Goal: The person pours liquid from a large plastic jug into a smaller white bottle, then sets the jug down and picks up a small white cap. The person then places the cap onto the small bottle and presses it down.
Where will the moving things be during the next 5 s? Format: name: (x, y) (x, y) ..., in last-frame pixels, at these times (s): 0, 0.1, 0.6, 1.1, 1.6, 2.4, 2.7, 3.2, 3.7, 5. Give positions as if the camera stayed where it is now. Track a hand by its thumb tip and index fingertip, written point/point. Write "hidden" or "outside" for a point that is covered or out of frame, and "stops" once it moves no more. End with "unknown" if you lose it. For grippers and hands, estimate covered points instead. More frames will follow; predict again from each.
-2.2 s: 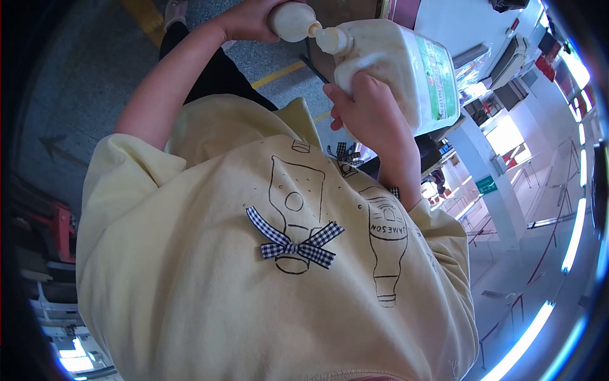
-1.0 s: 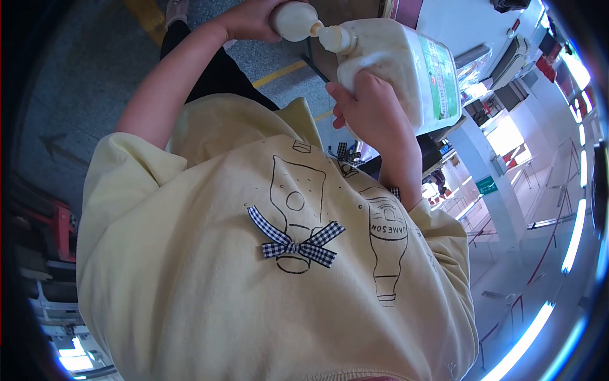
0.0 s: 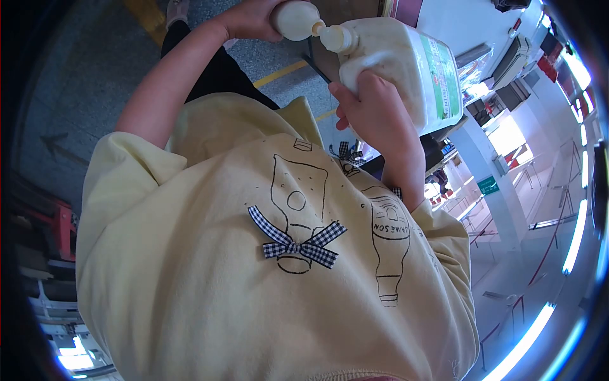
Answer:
large plastic jug with green label: (402, 71) (403, 71) (404, 72) (406, 74) (407, 73) (410, 77) (411, 77) (410, 78) (412, 79) (422, 93)
small white bottle: (296, 20) (297, 20) (299, 21) (303, 21) (303, 20) (310, 22) (310, 22) (311, 23) (311, 22) (327, 28)
left hand: (291, 39)/(311, 7) (291, 38)/(311, 5) (295, 40)/(315, 7) (299, 39)/(319, 7) (300, 40)/(319, 7) (306, 40)/(328, 9) (305, 40)/(329, 9) (306, 40)/(329, 9) (306, 40)/(329, 7) (318, 51)/(347, 15)
right hand: (331, 86)/(349, 105) (332, 86)/(349, 104) (335, 87)/(352, 105) (338, 90)/(356, 107) (339, 90)/(358, 106) (346, 93)/(363, 111) (348, 94)/(365, 112) (350, 94)/(366, 111) (352, 94)/(367, 111) (372, 107)/(384, 122)

